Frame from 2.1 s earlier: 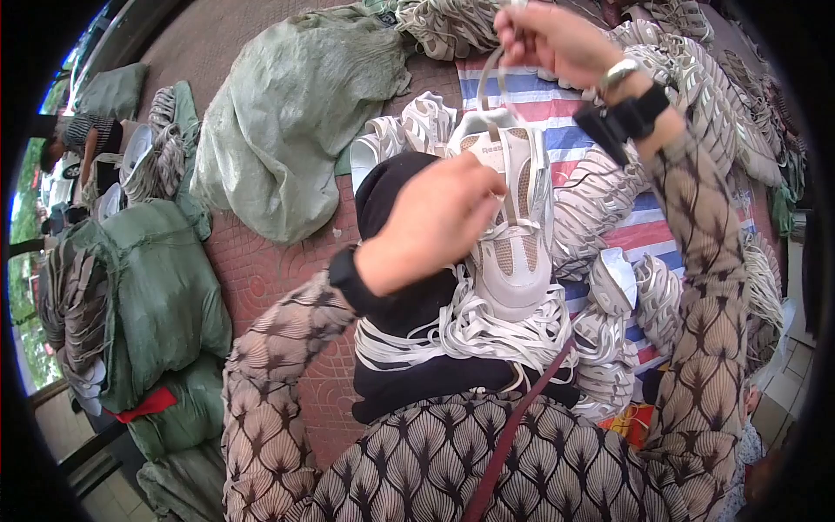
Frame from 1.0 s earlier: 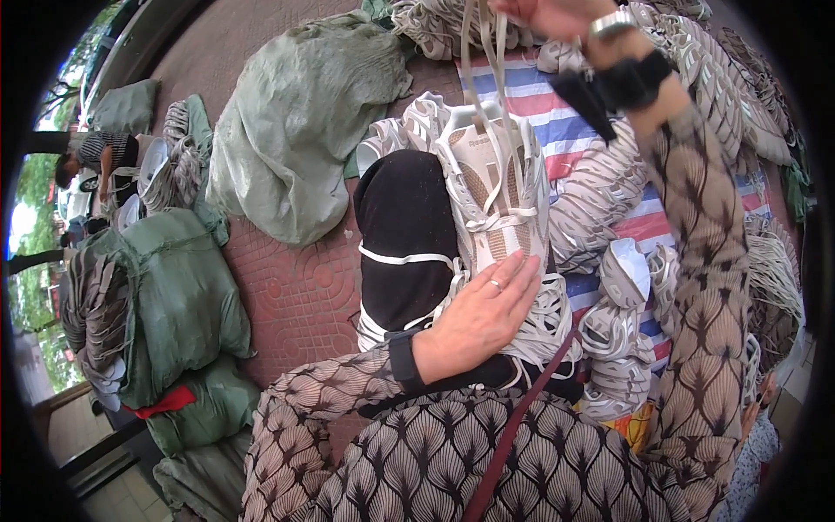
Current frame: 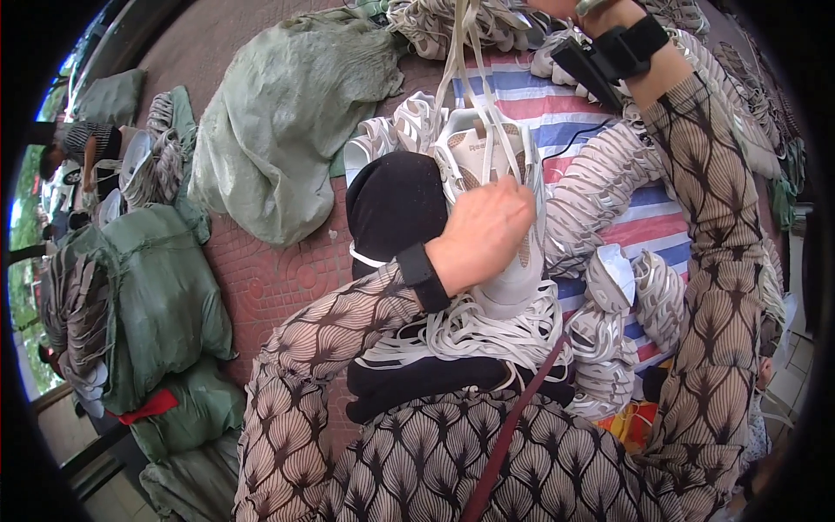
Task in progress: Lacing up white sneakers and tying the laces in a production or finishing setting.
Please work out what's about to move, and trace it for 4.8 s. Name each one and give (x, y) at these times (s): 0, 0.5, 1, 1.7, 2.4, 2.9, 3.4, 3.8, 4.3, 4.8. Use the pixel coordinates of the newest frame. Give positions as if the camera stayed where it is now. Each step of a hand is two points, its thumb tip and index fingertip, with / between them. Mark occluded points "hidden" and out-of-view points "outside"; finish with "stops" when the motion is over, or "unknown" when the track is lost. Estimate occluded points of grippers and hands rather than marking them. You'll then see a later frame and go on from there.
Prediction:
flat white shoelace: (496, 176) (499, 220) (492, 213) (495, 211) (500, 204) (481, 227) (492, 209) (494, 211) (498, 211) (502, 210)
left hand: (516, 220)/(512, 212) (505, 315)/(528, 275) (502, 129)/(518, 165) (491, 94)/(498, 111) (158, 107)/(174, 78) (103, 246)/(103, 238) (387, 159)/(392, 152) (458, 224)/(447, 224) (467, 218)/(451, 225) (475, 221)/(459, 226)

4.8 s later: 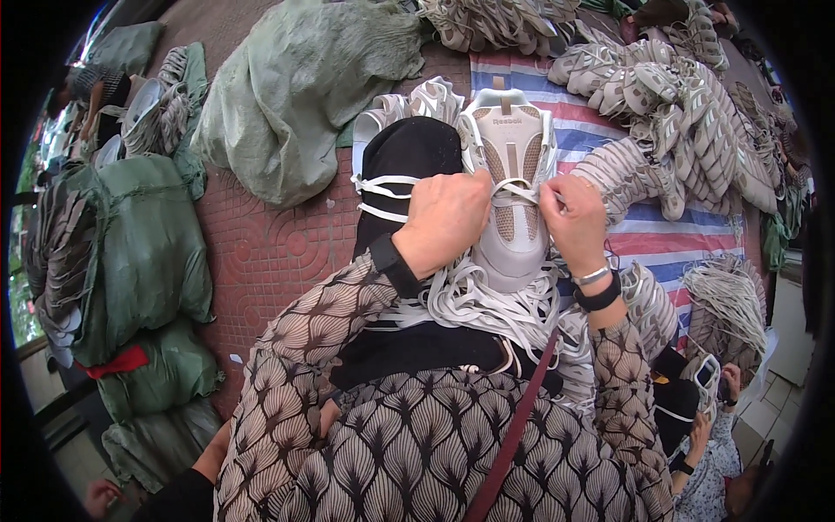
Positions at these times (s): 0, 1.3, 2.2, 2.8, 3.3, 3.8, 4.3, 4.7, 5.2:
flat white shoelace: (513, 188) (518, 191) (517, 192) (502, 191) (500, 190) (507, 197) (516, 196) (529, 197) (525, 193)
left hand: (486, 194)/(470, 198) (489, 176)/(484, 172) (502, 167)/(491, 163) (489, 84)/(491, 80) outside (482, 71)/(482, 68) (489, 188)/(486, 177) (492, 182)/(493, 176) (502, 193)/(501, 187)
right hand: (550, 186)/(552, 187) (546, 87)/(543, 94) (544, 93)/(527, 94) (499, 93)/(483, 105) unknown

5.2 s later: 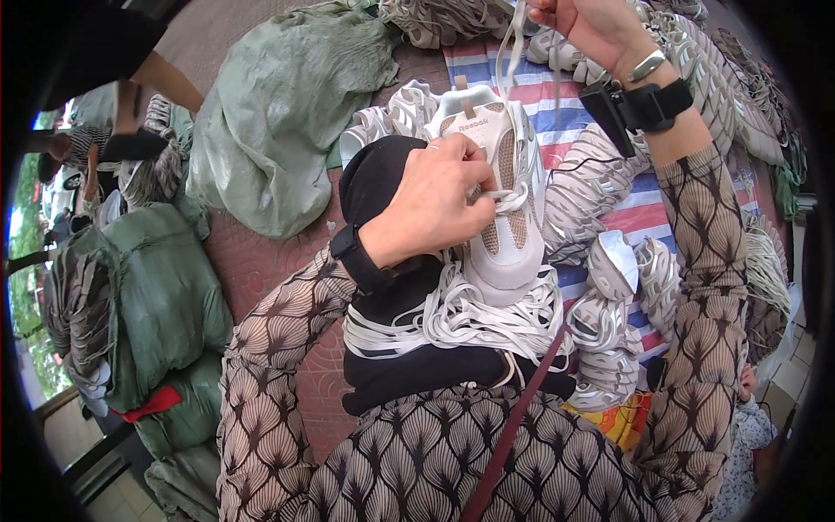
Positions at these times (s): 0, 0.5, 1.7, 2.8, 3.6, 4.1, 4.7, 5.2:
flat white shoelace: (506, 200) (496, 202) (518, 188) (500, 196) (497, 173) (498, 180) (499, 185) (498, 192)
left hand: (484, 201)/(483, 195) (463, 240)/(471, 235) (510, 192)/(501, 188) (510, 91)/(519, 90) (509, 206)/(501, 195) (507, 214)/(501, 204) (508, 210)/(500, 201) (493, 43)/(513, 57)
right hand: outside outside outside outside (511, 163)/(513, 154) (511, 170)/(517, 161) (507, 161)/(509, 153) (522, 106)/(516, 108)

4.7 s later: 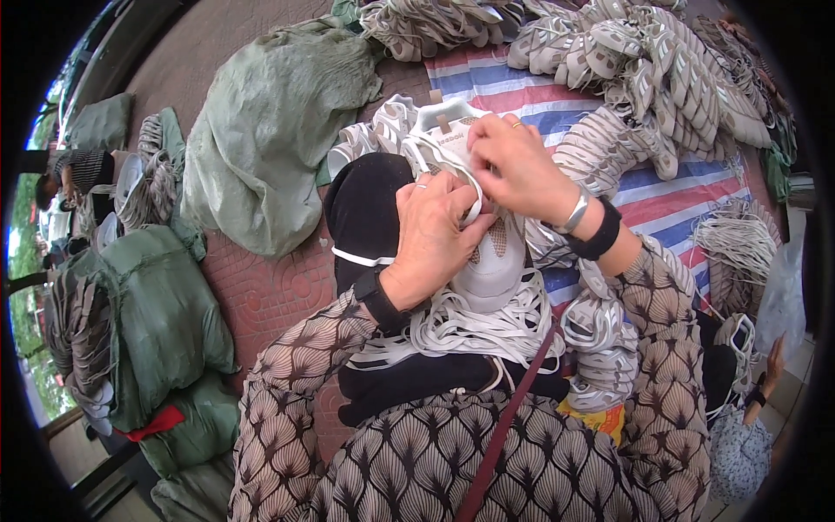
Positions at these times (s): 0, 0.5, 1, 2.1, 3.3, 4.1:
left hand: (485, 218)/(477, 210) (456, 57)/(478, 68) (477, 151)/(475, 138) (161, 301)/(160, 296) (427, 205)/(423, 201) (448, 196)/(441, 190)
right hand: (483, 170)/(484, 162) (491, 116)/(486, 117) (687, 1)/outside (769, 116)/(760, 107) (512, 176)/(522, 180) (517, 175)/(523, 172)

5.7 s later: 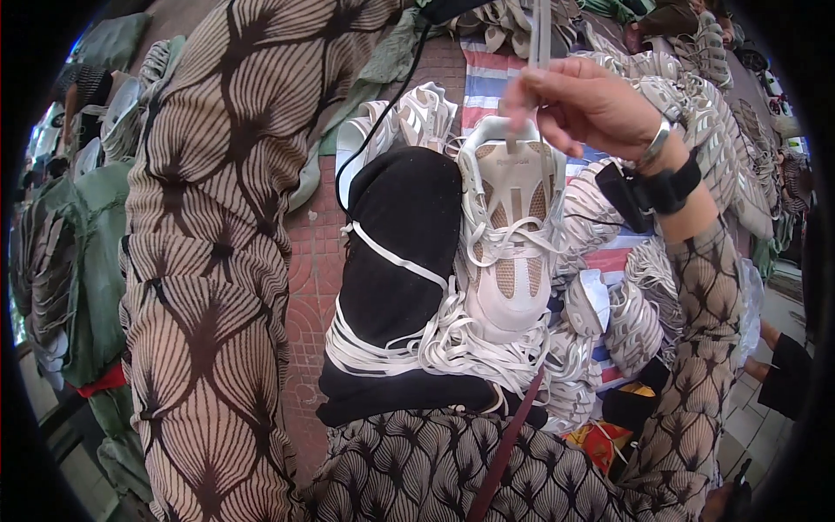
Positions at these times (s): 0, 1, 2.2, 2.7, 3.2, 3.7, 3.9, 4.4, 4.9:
white and beige sneaker: (511, 228) (530, 235) (521, 237) (521, 237) (521, 235) (521, 234) (520, 234) (528, 231) (529, 243)
flat white shoelace: (514, 236) (551, 234) (532, 241) (525, 240) (526, 235) (533, 236) (537, 237) (529, 230) (521, 229)
right hand: (543, 39)/(520, 65) (647, 49)/(634, 60) (610, 28)/(590, 32) (615, 29)/(590, 33) (618, 33)/(591, 37) (618, 34)/(592, 39) (617, 38)/(594, 43) (618, 74)/(592, 87) (622, 10)/(609, 22)

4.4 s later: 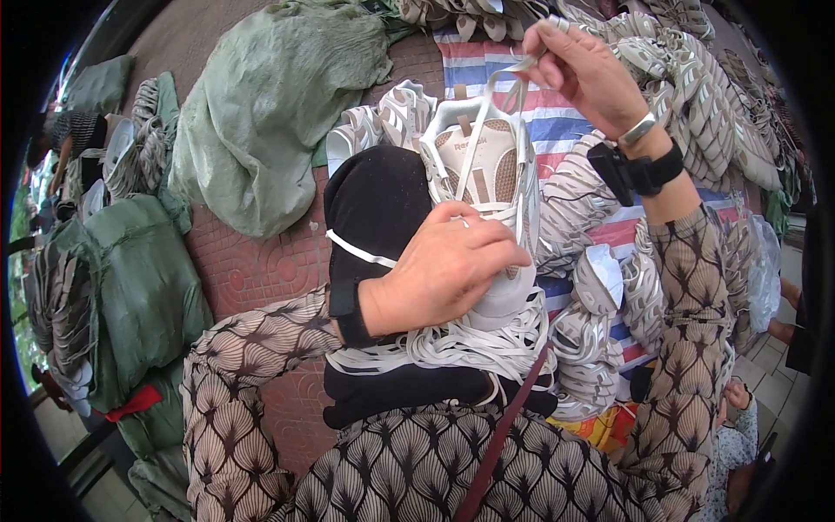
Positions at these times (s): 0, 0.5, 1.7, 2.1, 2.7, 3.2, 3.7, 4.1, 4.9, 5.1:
flat white shoelace: (493, 207) (490, 209) (492, 198) (484, 208) (487, 207) (479, 204) (488, 193) (491, 186) (481, 198) (484, 195)
left hand: (488, 274)/(520, 261) (487, 148)/(486, 112) (493, 234)/(526, 201) (471, 117)/(461, 88) (462, 41)/(487, 71) (430, 126)/(401, 123) (178, 240)/(181, 243) (136, 275)/(138, 262) (331, 219)/(322, 244) (228, 249)/(227, 249)
right hand: (551, 26)/(529, 48) outside (522, 4)/(512, 29) outside outside/(542, 24) (514, 87)/(497, 117) (755, 132)/(747, 121) (778, 194)/(773, 183) (604, 149)/(594, 150) (554, 172)/(549, 174)

